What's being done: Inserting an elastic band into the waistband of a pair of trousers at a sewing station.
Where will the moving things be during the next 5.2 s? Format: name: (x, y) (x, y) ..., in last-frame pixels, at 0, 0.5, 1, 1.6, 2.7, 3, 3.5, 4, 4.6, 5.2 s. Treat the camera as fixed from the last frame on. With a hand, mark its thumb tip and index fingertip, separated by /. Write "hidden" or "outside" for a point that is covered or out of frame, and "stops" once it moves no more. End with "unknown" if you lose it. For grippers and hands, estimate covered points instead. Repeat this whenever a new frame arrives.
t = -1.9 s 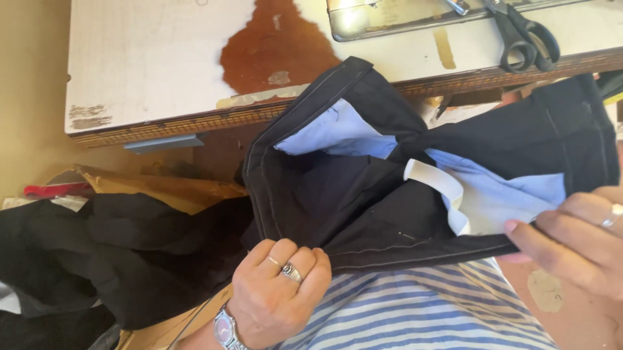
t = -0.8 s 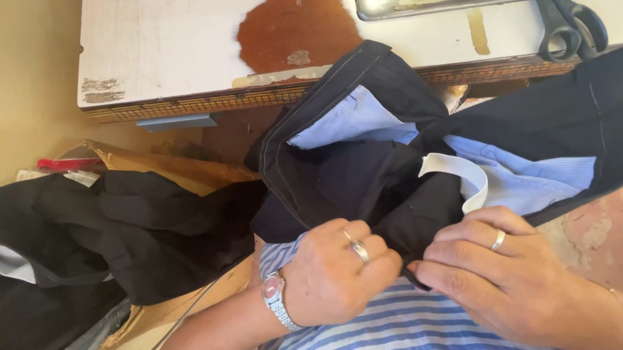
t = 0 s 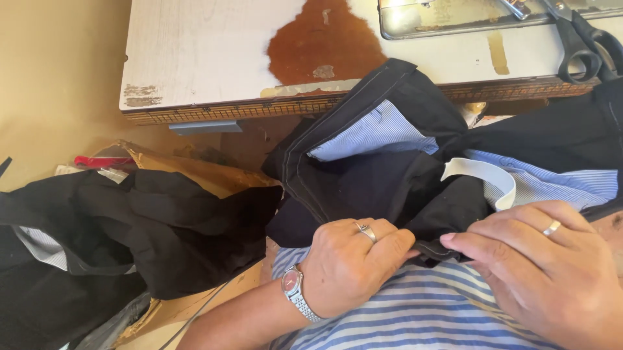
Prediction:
black trousers with blue striped pockets: (428, 175) (426, 170) (439, 171) (435, 186) (446, 181) (446, 180) (448, 181) (445, 187) (442, 183) (443, 182)
white elastic band: (494, 174) (481, 176) (499, 186) (501, 200) (511, 195) (498, 192) (505, 198) (501, 217) (497, 208) (498, 203)
left hand: (415, 250)/(405, 242) (391, 236)/(397, 236) (328, 225)/(359, 237) (393, 263)/(408, 276) (427, 264)/(409, 269) (409, 258)/(383, 256) (369, 252)/(377, 262) (403, 267)/(404, 271) (427, 294)/(387, 277) (409, 271)/(393, 272)
right hand: (465, 243)/(450, 238) (439, 260)/(445, 225) (528, 229)/(562, 202) (443, 290)/(427, 284) (464, 262)/(448, 252) (443, 276)/(453, 244) (445, 317)/(450, 235) (446, 294)/(426, 280) (440, 282)/(417, 258) (459, 270)/(434, 260)

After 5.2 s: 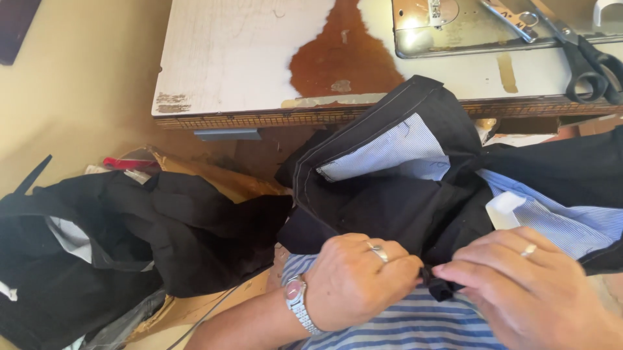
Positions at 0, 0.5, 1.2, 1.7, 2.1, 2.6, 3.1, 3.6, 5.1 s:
black trousers with blue striped pockets: (453, 190) (442, 193) (455, 192) (453, 194) (457, 196) (454, 183) (453, 189) (468, 209) (460, 198)
white elastic band: (504, 210) (550, 209) (510, 214) (509, 223) (521, 209) (494, 201) (512, 196) (533, 232) (527, 216)
left hand: (419, 270)/(403, 273) (331, 234)/(340, 251) (409, 274)/(397, 277) (408, 266)/(418, 269) (425, 274)/(417, 258) (367, 236)/(376, 243) (349, 249)/(362, 264) (398, 282)/(394, 286) (348, 250)/(350, 260)
right hand: (467, 274)/(443, 263) (565, 243)/(562, 234) (437, 297)/(425, 276) (441, 280)/(420, 261) (479, 270)/(458, 260) (445, 269)/(457, 231) (504, 243)/(522, 214) (435, 306)/(415, 293) (539, 280)/(558, 276)

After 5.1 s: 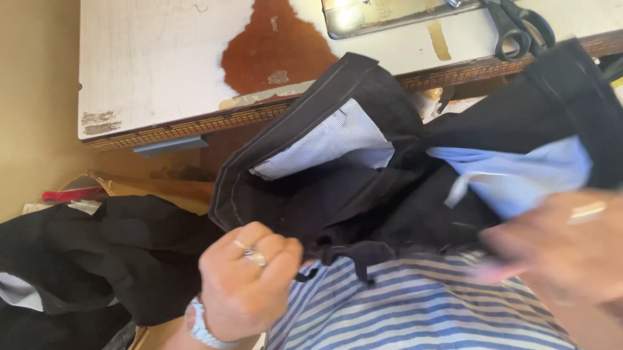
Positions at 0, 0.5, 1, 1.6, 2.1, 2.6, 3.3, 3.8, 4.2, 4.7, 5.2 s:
black trousers with blue striped pockets: (404, 175) (395, 170) (396, 181) (406, 168) (405, 171) (400, 166) (407, 184) (399, 179) (392, 191) (393, 194) (399, 184)
white elastic band: (467, 183) (491, 182) (483, 198) (484, 175) (487, 188) (494, 161) (490, 195) (499, 176) (445, 212) (494, 195) (499, 194)
left hand: (287, 253)/(299, 260) (369, 271)/(334, 287) (363, 266)/(363, 279) (380, 257)/(367, 236) (371, 245)/(371, 241) (286, 265)/(299, 257) (273, 271)/(278, 273) (244, 252)/(249, 260) (248, 271)/(256, 272) (237, 256)/(242, 261) (263, 251)/(273, 248)
right hand: (493, 240)/(509, 233) (416, 289)/(414, 219) (412, 288)/(393, 273) (452, 227)/(419, 225) (407, 245)/(395, 243) (469, 235)/(466, 214) (482, 242)/(489, 247) (511, 204)/(495, 212) (520, 242)/(510, 241) (593, 222)/(579, 236) (582, 159)/(567, 162)

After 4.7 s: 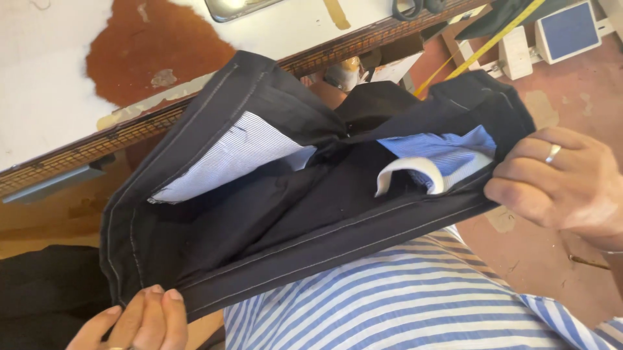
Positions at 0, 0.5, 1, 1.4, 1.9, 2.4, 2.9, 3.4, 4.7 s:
black trousers with blue striped pockets: (321, 185) (325, 173) (283, 137) (310, 147) (286, 135) (296, 136) (289, 140) (291, 138) (278, 147)
white elastic band: (417, 165) (421, 163) (357, 97) (398, 82) (383, 80) (392, 88) (386, 95) (382, 93) (385, 84)
left hand: (168, 292)/(175, 296) (165, 297)/(183, 287) (266, 242)/(251, 255) (224, 225)/(146, 242) (291, 211)/(273, 196) (307, 226)/(295, 212) (293, 226)/(299, 218) (298, 229)/(287, 218) (237, 257)/(271, 253)
right hand: (506, 173)/(498, 188) (493, 109)/(482, 114) (318, 232)/(305, 209) (420, 98)/(408, 90) (332, 163)/(340, 159) (321, 200)/(330, 191) (324, 217)/(317, 209) (319, 198)/(312, 200) (373, 179)/(401, 129)

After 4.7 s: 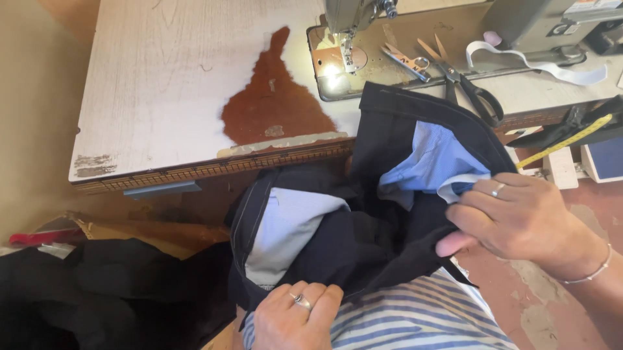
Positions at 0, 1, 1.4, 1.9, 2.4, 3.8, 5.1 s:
black trousers with blue striped pockets: (360, 209) (368, 209) (367, 209) (362, 215) (344, 232) (368, 249) (343, 245)
white elastic band: (458, 182) (453, 201) (450, 195) (452, 193) (436, 237) (466, 277) (425, 299)
left hand: (311, 291)/(335, 296) (369, 310)/(347, 291) (352, 303)/(346, 294) (272, 308)/(297, 298) (212, 286)/(217, 283) (317, 315)/(304, 339) (277, 300)/(275, 309)
right hand: (435, 253)/(462, 217) (373, 299)/(366, 292) (378, 287)/(369, 290) (415, 275)/(447, 252) (464, 280)/(457, 271) (506, 285)/(496, 277) (428, 307)/(418, 291)

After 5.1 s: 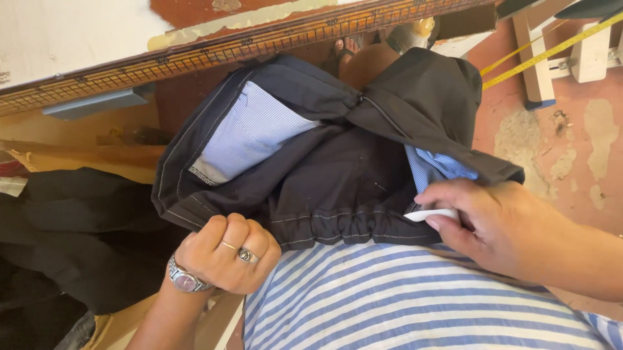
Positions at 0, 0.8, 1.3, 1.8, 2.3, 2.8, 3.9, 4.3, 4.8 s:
black trousers with blue striped pockets: (336, 160) (333, 153) (343, 150) (344, 154) (337, 156) (334, 152) (344, 155) (339, 159) (328, 161)
white elastic band: (431, 215) (401, 185) (421, 167) (408, 179) (402, 184) (420, 168) (441, 167) (421, 180) hidden
left hand: (253, 235)/(255, 240) (250, 235)/(252, 241) (242, 228)/(244, 240) (271, 243)/(267, 250) (271, 242)/(269, 245) (244, 238)/(247, 247) (245, 239)/(245, 247) (263, 253)/(265, 244) (304, 230)/(279, 217)
right hand: (435, 223)/(424, 207) (441, 229)/(424, 209) (488, 200)/(481, 206) (445, 217)/(428, 212) (416, 216)/(406, 212) (454, 205)/(454, 202) (505, 181)/(520, 201) (470, 236)/(446, 221) (351, 207)/(342, 189)

